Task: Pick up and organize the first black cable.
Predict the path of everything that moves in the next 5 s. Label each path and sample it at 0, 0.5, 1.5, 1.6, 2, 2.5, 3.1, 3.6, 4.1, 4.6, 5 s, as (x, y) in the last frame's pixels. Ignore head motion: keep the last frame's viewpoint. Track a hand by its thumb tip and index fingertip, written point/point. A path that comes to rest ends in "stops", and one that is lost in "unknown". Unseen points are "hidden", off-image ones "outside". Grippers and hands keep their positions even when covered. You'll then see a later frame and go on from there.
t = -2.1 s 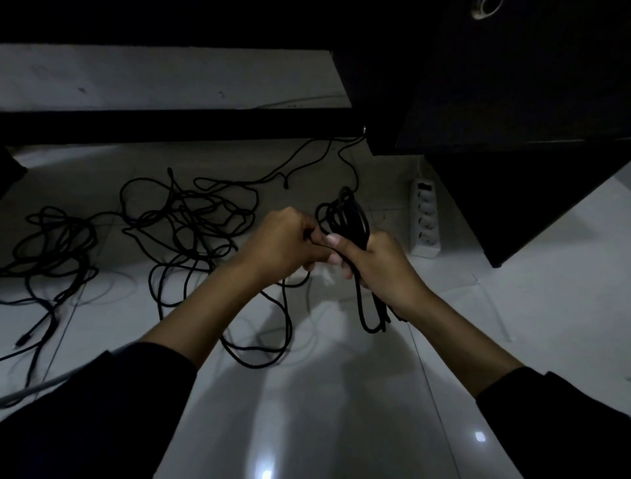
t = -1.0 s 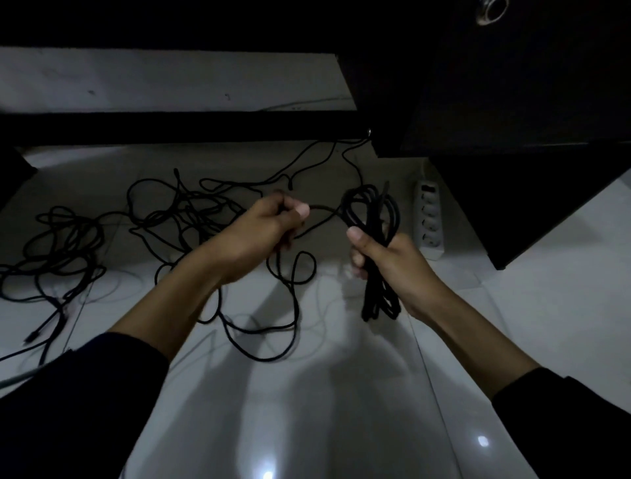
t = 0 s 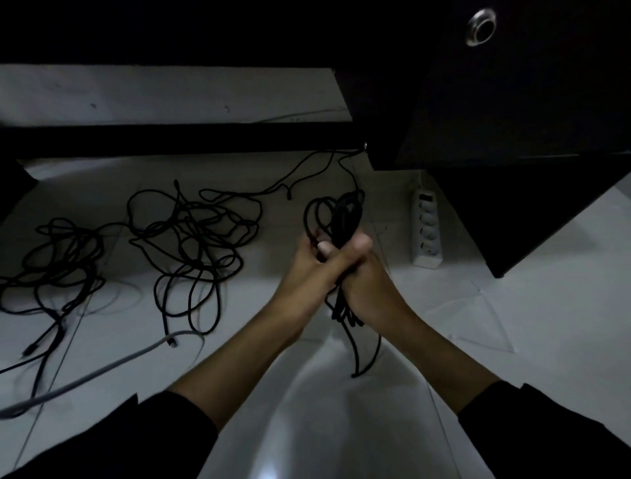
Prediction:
black cable: (340, 242) (323, 238) (318, 251) (318, 257) (272, 247) (264, 243) (296, 272) (304, 281) (288, 277) (297, 269) (317, 271)
left hand: (363, 231)/(350, 228) (342, 224)/(357, 241) (329, 220)/(353, 234) (323, 216)/(354, 235) (281, 205)/(277, 220) (286, 209)/(277, 226) (322, 237)/(325, 262) (342, 253)/(344, 277) (324, 240)/(323, 282) (319, 223)/(318, 256) (333, 225)/(362, 239)
right hand: (322, 241)/(317, 232) (331, 235)/(317, 243) (306, 273)/(311, 251) (300, 277)/(303, 258) (341, 298)/(337, 317) (337, 305)/(332, 311) (301, 292)/(303, 265) (294, 307)/(325, 235) (367, 229)/(377, 237) (383, 241)/(360, 237) (342, 231)/(348, 191)

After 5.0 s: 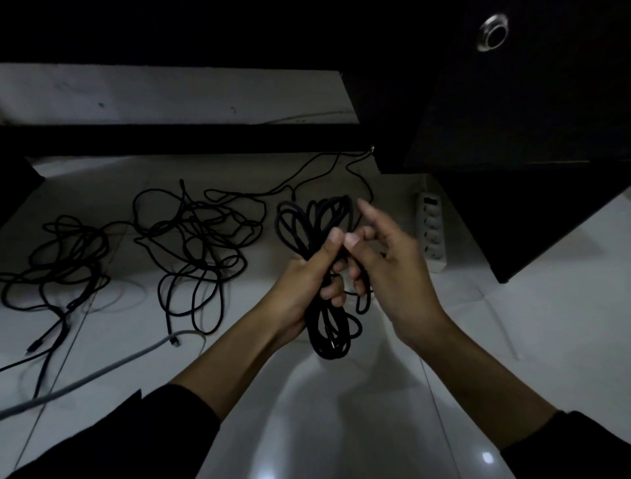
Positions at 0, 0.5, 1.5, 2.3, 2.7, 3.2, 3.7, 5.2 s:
black cable: (323, 275) (328, 271) (280, 255) (319, 298) (301, 271) (291, 270) (330, 276) (295, 260)
left hand: (339, 228)/(368, 243) (348, 227)/(364, 254) (313, 221)/(297, 242) (363, 267)/(365, 288) (351, 273)/(329, 286) (317, 230)/(304, 260) (349, 229)/(354, 267) (320, 227)/(306, 245)
right hand: (349, 235)/(355, 195) (338, 248)/(354, 208) (371, 316)/(367, 323) (331, 302)/(358, 274) (376, 282)/(400, 291) (408, 245)/(388, 256) (348, 252)/(350, 273) (397, 283)/(396, 286)

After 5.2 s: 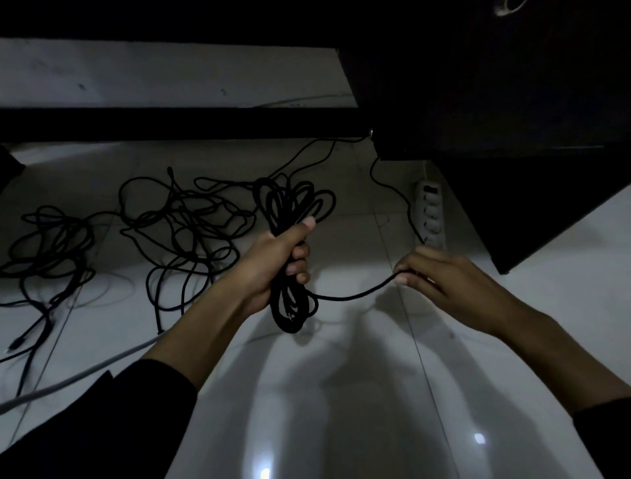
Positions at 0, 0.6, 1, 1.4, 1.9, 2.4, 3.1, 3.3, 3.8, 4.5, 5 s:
black cable: (288, 255) (332, 278) (358, 290) (347, 247) (325, 251) (364, 265) (340, 244) (338, 248) (344, 261) (347, 267) (351, 260)
left hand: (315, 220)/(299, 238) (380, 291)/(377, 276) (371, 323)/(363, 312) (392, 255)/(394, 245) (361, 261)/(354, 254) (363, 288)/(365, 256) (366, 238)/(359, 240) (357, 236)/(342, 243) (350, 248)/(316, 250) (347, 252)/(327, 247) (352, 244)/(334, 242)
right hand: (396, 279)/(395, 281) (351, 234)/(365, 238) (341, 257)/(345, 248) (365, 235)/(365, 242) (363, 254)/(352, 251) (349, 241)/(347, 233) (363, 240)/(357, 240) (362, 241)/(353, 242) (355, 258)/(351, 260) (356, 262)/(353, 254) (358, 256)/(357, 242)

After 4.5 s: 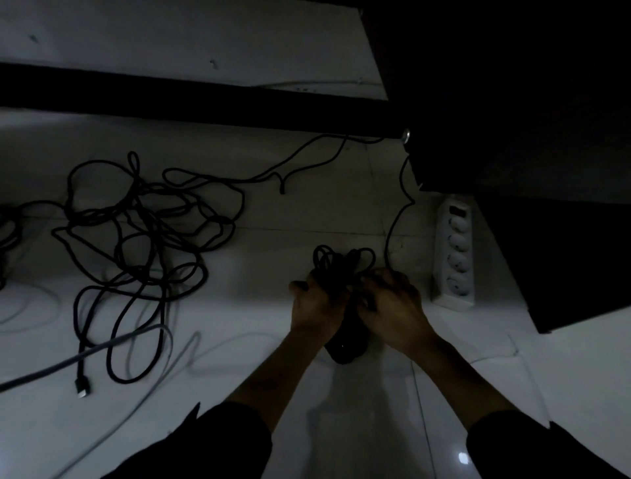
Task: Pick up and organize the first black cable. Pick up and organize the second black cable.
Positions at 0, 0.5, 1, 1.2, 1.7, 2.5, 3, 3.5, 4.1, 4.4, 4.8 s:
black cable: (345, 296) (350, 288) (349, 285) (348, 287) (356, 277) stops
left hand: (346, 285)/(322, 272) (354, 274)/(331, 267) (339, 275)/(327, 270) (331, 279)/(315, 265) (208, 272)/(211, 262) (116, 334)/(82, 326) (94, 352)/(82, 323) (96, 356)/(80, 342) (94, 392)/(79, 379) (112, 371)/(108, 368) (132, 309)/(146, 314)
right hand: (357, 302)/(354, 286) (361, 294)/(361, 270) (348, 290)/(359, 276) (354, 287)/(362, 277) (287, 289)/(302, 266) (97, 333)/(135, 277) (150, 319)/(151, 291) (170, 329)/(157, 303) (189, 328)/(180, 312) (215, 320)/(203, 304) (255, 310)/(246, 290)

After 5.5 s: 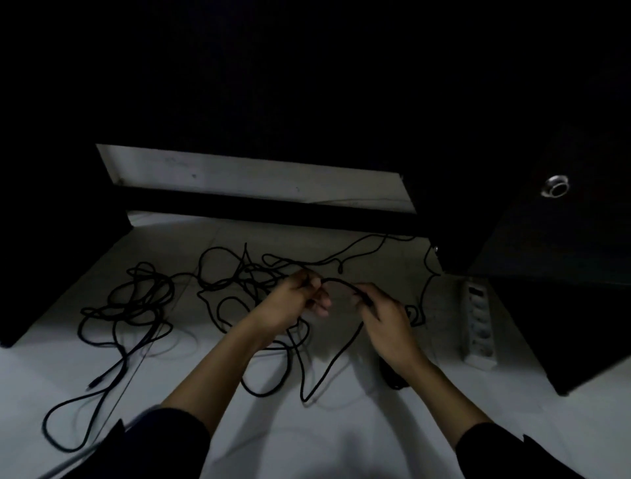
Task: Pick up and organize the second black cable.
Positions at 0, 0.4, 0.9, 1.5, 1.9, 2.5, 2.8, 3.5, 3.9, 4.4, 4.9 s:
black cable: (281, 291) (298, 284) (303, 282) (340, 315) (352, 309) (375, 326) (365, 320) (354, 325) (364, 334) (368, 339) (354, 325)
left hand: (317, 279)/(325, 289) (324, 246)/(334, 264) (316, 248)/(332, 262) (366, 270)/(385, 293) (368, 257)/(392, 276) (421, 312)/(423, 333) (387, 290)/(402, 312) (378, 284)/(390, 306) (384, 310)/(390, 336) (396, 325)/(394, 354) (390, 312)/(379, 338)
right hand: (357, 298)/(347, 288) (358, 260)/(350, 251) (375, 276)/(367, 273) (420, 291)/(414, 289) (425, 352)/(406, 352) (403, 334)/(418, 340) (395, 357)/(405, 353) (405, 407)/(409, 415) (385, 371)/(391, 365) (382, 365)/(401, 346) (435, 316)/(428, 314)

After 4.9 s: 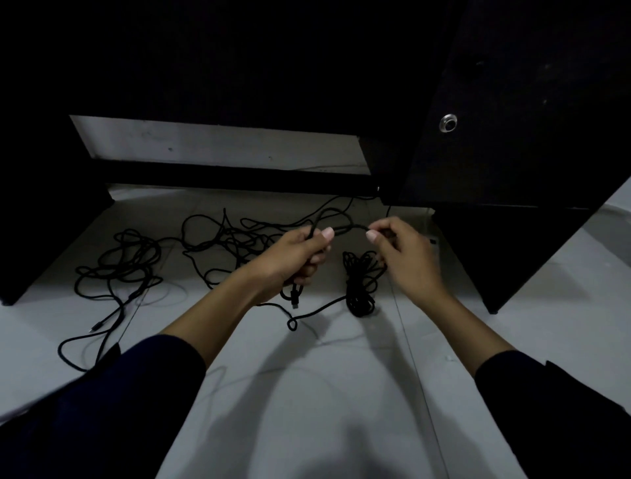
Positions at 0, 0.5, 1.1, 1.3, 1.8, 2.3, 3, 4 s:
black cable: (311, 247) (318, 249) (319, 251) (314, 244) (306, 248) (289, 246) (307, 253) (299, 238)
left hand: (332, 227)/(325, 247) (332, 235)/(334, 246) (341, 243)/(339, 269) (328, 224)/(333, 236) (323, 217)/(326, 230) (306, 212)/(306, 225) (333, 235)/(331, 255) (316, 217)/(317, 227)
right hand: (371, 234)/(366, 234) (350, 225)/(344, 219) (353, 219)/(356, 216) (330, 270)/(321, 247) (291, 315)/(282, 303) (331, 319)/(336, 328) (317, 255)/(335, 243) (351, 228)/(339, 223)

